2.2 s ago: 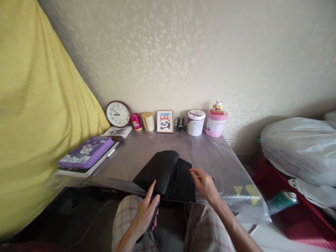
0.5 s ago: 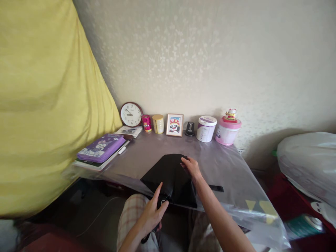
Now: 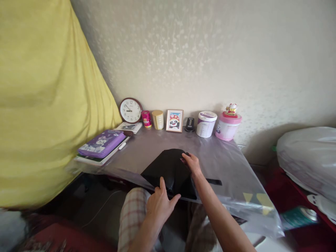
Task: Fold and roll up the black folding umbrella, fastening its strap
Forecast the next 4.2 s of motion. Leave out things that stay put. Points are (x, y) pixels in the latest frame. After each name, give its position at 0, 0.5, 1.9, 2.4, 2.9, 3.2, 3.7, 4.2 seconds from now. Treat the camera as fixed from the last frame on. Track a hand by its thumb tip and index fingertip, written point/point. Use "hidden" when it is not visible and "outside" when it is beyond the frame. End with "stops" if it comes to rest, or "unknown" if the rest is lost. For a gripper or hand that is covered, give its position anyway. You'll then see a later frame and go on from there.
left hand: (175, 194)/(161, 178) (172, 190)/(161, 179) (166, 188)/(166, 176) (167, 188)/(165, 177) (169, 188)/(162, 177) (169, 188)/(162, 178) (167, 187)/(163, 177) (173, 199)/(172, 179)
right hand: (182, 154)/(183, 154) (184, 153)/(185, 151) (174, 151)/(170, 153) (173, 166)/(169, 162) (179, 151)/(177, 148) (171, 162)/(167, 162) (181, 160)/(183, 156) (179, 160)/(180, 157)

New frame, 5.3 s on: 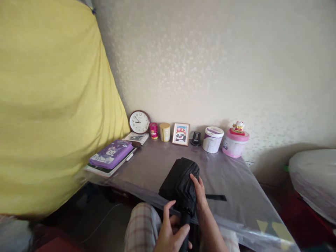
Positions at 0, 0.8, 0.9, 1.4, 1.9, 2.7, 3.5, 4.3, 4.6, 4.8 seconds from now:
black folding umbrella: (182, 187) (183, 190) (182, 191) (182, 189) (185, 189) (186, 191) (187, 193) stops
left hand: (187, 223)/(178, 202) (196, 228)/(199, 232) (197, 228)/(198, 232) (192, 233)/(185, 219) (196, 230)/(193, 223) (192, 232)/(183, 218) (194, 236)/(187, 223) (197, 239)/(196, 239) (191, 237)/(190, 232) (187, 236)/(184, 225)
right hand: (192, 175)/(193, 172) (191, 175)/(196, 170) (190, 176)/(196, 169) (186, 179)/(195, 171) (190, 178)/(197, 170) (187, 179)/(196, 172) (189, 179)/(193, 173) (190, 179)/(190, 177) stops

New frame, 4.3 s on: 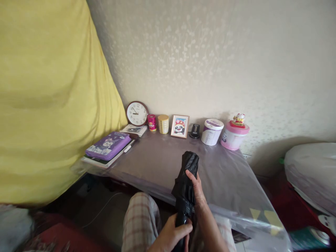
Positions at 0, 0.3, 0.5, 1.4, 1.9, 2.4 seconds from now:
left hand: (192, 226)/(191, 225) (187, 223)/(186, 219) (182, 222)/(180, 212) (179, 226)/(173, 213) (186, 202)/(176, 190) (182, 197)/(183, 200)
right hand: (187, 170)/(188, 168) (187, 171)/(185, 170) (187, 171)/(187, 170) (187, 172)/(188, 171) (181, 173)/(186, 171) (180, 173)/(182, 171)

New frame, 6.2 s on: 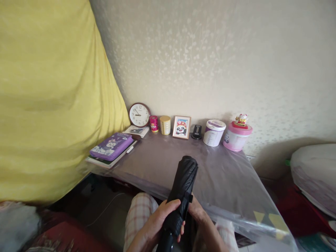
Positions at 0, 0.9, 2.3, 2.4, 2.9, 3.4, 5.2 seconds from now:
black folding umbrella: (180, 196) (171, 194) (167, 191) (169, 193) (172, 199) (174, 202) hidden
left hand: (177, 198)/(183, 209) (175, 198)/(174, 196) (167, 189)/(174, 205) (168, 190)/(175, 206) (172, 197)/(178, 203) (175, 202)/(177, 197) unknown
right hand: (177, 197)/(176, 199) (184, 196)/(187, 202) (192, 200)/(189, 200) (194, 199)/(191, 199) (190, 198)/(186, 199) (186, 199)/(182, 199) (209, 174)/(204, 173)

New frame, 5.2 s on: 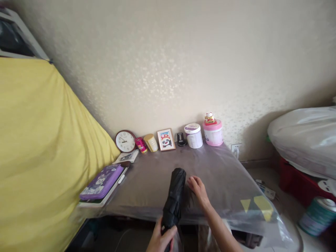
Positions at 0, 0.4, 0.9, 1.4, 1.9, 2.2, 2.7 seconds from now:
black folding umbrella: hidden (170, 197) (173, 195) (172, 194) (165, 194) (164, 193) (163, 193)
right hand: (191, 177)/(190, 177) (180, 187)/(179, 188) (175, 191)/(178, 188) (174, 189)/(176, 191) (168, 183)/(171, 187) (172, 183)/(176, 187) (188, 187)/(190, 189)

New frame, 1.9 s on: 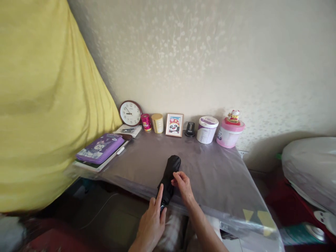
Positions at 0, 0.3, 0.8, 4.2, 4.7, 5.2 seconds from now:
black folding umbrella: (168, 182) (167, 180) (164, 179) (174, 181) (178, 185) (176, 183)
left hand: (163, 208)/(161, 187) (160, 207)/(162, 187) (152, 203)/(152, 183) (162, 201)/(161, 190) (160, 204)/(163, 189) (161, 208)/(164, 189)
right hand: (174, 172)/(175, 177) (179, 174)/(180, 178) (192, 181)/(193, 183) (210, 189)/(209, 190) (206, 165)/(206, 165) (181, 155)/(175, 148)

